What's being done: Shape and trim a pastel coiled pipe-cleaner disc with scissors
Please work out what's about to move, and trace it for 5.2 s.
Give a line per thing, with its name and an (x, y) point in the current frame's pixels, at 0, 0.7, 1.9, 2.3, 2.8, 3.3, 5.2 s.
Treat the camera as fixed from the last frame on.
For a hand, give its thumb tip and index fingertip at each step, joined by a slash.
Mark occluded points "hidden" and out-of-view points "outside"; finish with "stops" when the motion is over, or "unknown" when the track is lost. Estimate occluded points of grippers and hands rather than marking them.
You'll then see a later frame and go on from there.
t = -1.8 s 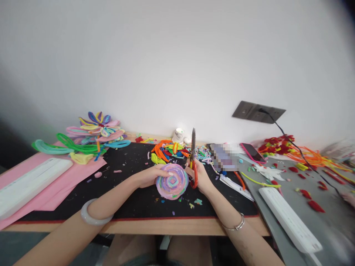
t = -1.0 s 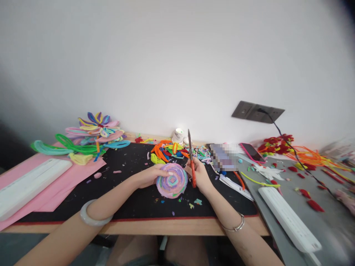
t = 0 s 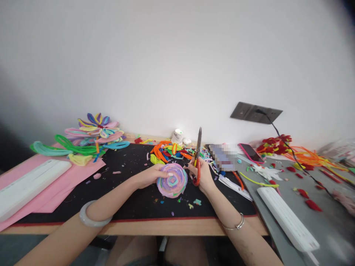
pastel coiled pipe-cleaner disc: (172, 180) (173, 181) (172, 172) (175, 170) (178, 164) (174, 168) (172, 170)
left hand: (175, 176)/(178, 174) (175, 177)/(179, 174) (174, 169)/(177, 166) (174, 172)/(182, 166) (176, 177)/(176, 152) (173, 168)/(174, 157) (172, 169)/(173, 155)
right hand: (185, 165)/(193, 164) (183, 169)/(189, 165) (191, 160)/(196, 161) (188, 161)/(191, 165) (188, 164)/(194, 161) (186, 165)/(192, 163) (184, 167)/(189, 165)

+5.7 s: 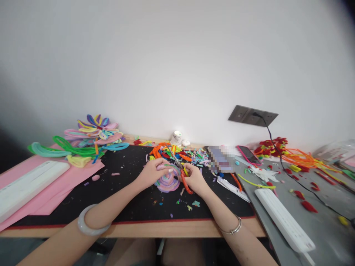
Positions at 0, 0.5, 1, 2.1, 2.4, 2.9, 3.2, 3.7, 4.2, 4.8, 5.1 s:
pastel coiled pipe-cleaner disc: (168, 179) (169, 177) (169, 178) (169, 176) (169, 177) (170, 174) (171, 173) (172, 171) (171, 174) (170, 183) (167, 178)
red and yellow handled scissors: (181, 168) (183, 165) (182, 164) (183, 165) (182, 166) (184, 162) (187, 162) (190, 161) (188, 162) (184, 165) (181, 166)
left hand: (172, 169)/(170, 169) (168, 162)/(170, 164) (171, 168)/(170, 168) (171, 171)/(169, 167) (170, 168)/(168, 169) (161, 153)/(158, 159) (146, 145)/(145, 154) (156, 150)/(157, 148) (162, 157)/(156, 167) (173, 179)/(174, 170) (171, 167)/(161, 171)
right hand: (176, 178)/(183, 174) (178, 175)/(185, 173) (178, 175)/(185, 173) (178, 177)/(186, 173) (179, 177)/(185, 173) (178, 174)/(187, 171) (180, 172)/(187, 170) (182, 172)/(188, 167) (180, 173)/(187, 169) (177, 179)/(184, 172) (174, 182)/(183, 173)

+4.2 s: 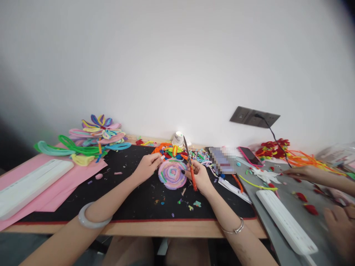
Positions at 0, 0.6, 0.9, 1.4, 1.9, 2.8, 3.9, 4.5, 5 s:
pastel coiled pipe-cleaner disc: (172, 174) (172, 183) (169, 177) (171, 176) (171, 176) (169, 183) (170, 182) (170, 179) (172, 178)
red and yellow handled scissors: (190, 162) (185, 165) (183, 165) (184, 164) (187, 162) (183, 165) (183, 163) (184, 163) (186, 161)
left hand: (164, 157)/(158, 167) (174, 179)/(176, 170) (173, 167)/(162, 170) (170, 162)/(166, 170) (169, 161)/(161, 172) (175, 175)/(176, 170) (171, 162)/(175, 166) (173, 170)/(173, 162) (172, 165)/(174, 161)
right hand: (182, 173)/(188, 169) (178, 179)/(185, 172) (176, 181)/(184, 173) (177, 179)/(185, 172) (179, 175)/(186, 170) (177, 178)/(183, 172) (178, 176)/(183, 171) stops

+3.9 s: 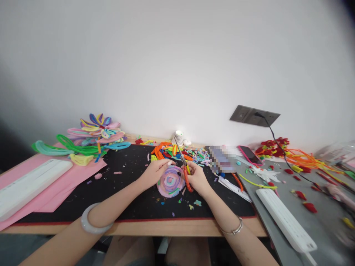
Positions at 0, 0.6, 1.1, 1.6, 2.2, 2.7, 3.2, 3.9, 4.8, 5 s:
pastel coiled pipe-cleaner disc: (170, 181) (171, 178) (173, 178) (171, 178) (171, 178) (175, 175) (173, 178) (179, 174) (176, 178) (173, 169)
red and yellow handled scissors: (184, 163) (185, 162) (186, 161) (186, 162) (183, 165) (187, 161) (185, 161) (191, 159) (189, 161) (192, 160)
left hand: (171, 162)/(176, 165) (173, 170)/(174, 161) (172, 165)/(174, 160) (171, 168)/(175, 162) (174, 168)/(174, 160) (175, 173)/(176, 160) (176, 169)/(176, 171) (171, 162)/(173, 161) (171, 167)/(168, 165) (168, 161)/(168, 152)

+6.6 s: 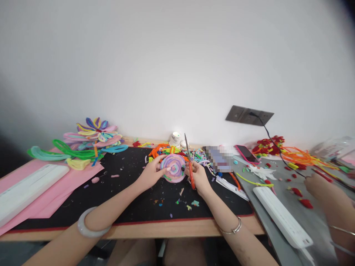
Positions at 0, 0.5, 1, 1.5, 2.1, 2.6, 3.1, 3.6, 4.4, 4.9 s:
pastel coiled pipe-cleaner disc: (174, 168) (169, 175) (166, 183) (162, 165) (162, 163) (163, 163) (164, 162) (164, 162) (165, 157) (164, 161)
red and yellow handled scissors: (190, 160) (184, 162) (178, 167) (186, 161) (177, 166) (178, 167) (177, 169) (176, 169) (180, 164) (198, 159)
left hand: (171, 167)/(169, 157) (172, 171)/(173, 169) (173, 174)/(173, 175) (164, 159)/(164, 156) (162, 155)/(162, 152) (163, 156)/(165, 154) stops
right hand: (183, 169)/(187, 167) (178, 176)/(183, 170) (175, 180)/(179, 174) (183, 172)/(190, 171) (179, 175)/(184, 172) (179, 174)/(185, 172) (175, 180)/(181, 176) (176, 179)/(180, 178) (181, 171)/(183, 173) (196, 160)/(195, 167)

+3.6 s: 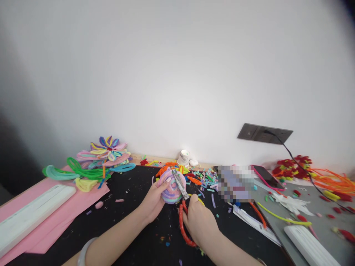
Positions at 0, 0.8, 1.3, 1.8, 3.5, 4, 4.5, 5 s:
pastel coiled pipe-cleaner disc: (172, 187) (173, 181) (172, 186) (171, 194) (167, 190) (168, 190) (171, 194) (181, 194)
red and yellow handled scissors: (185, 195) (189, 189) (210, 184) (220, 185) (216, 187) (209, 182) (206, 181) (203, 186)
left hand: (172, 179)/(175, 177) (172, 177)/(174, 175) (172, 177)/(174, 175) (174, 183)/(173, 179) (172, 181)/(171, 176) (172, 179)/(171, 175) (175, 185)/(173, 180) (184, 185)/(180, 179)
right hand: (185, 208)/(190, 206) (190, 198)/(194, 201) (208, 187)/(206, 194) (213, 187)/(215, 194) (211, 192)/(218, 197) (207, 188)/(212, 192) (203, 188)/(208, 190) (197, 196)/(201, 194)

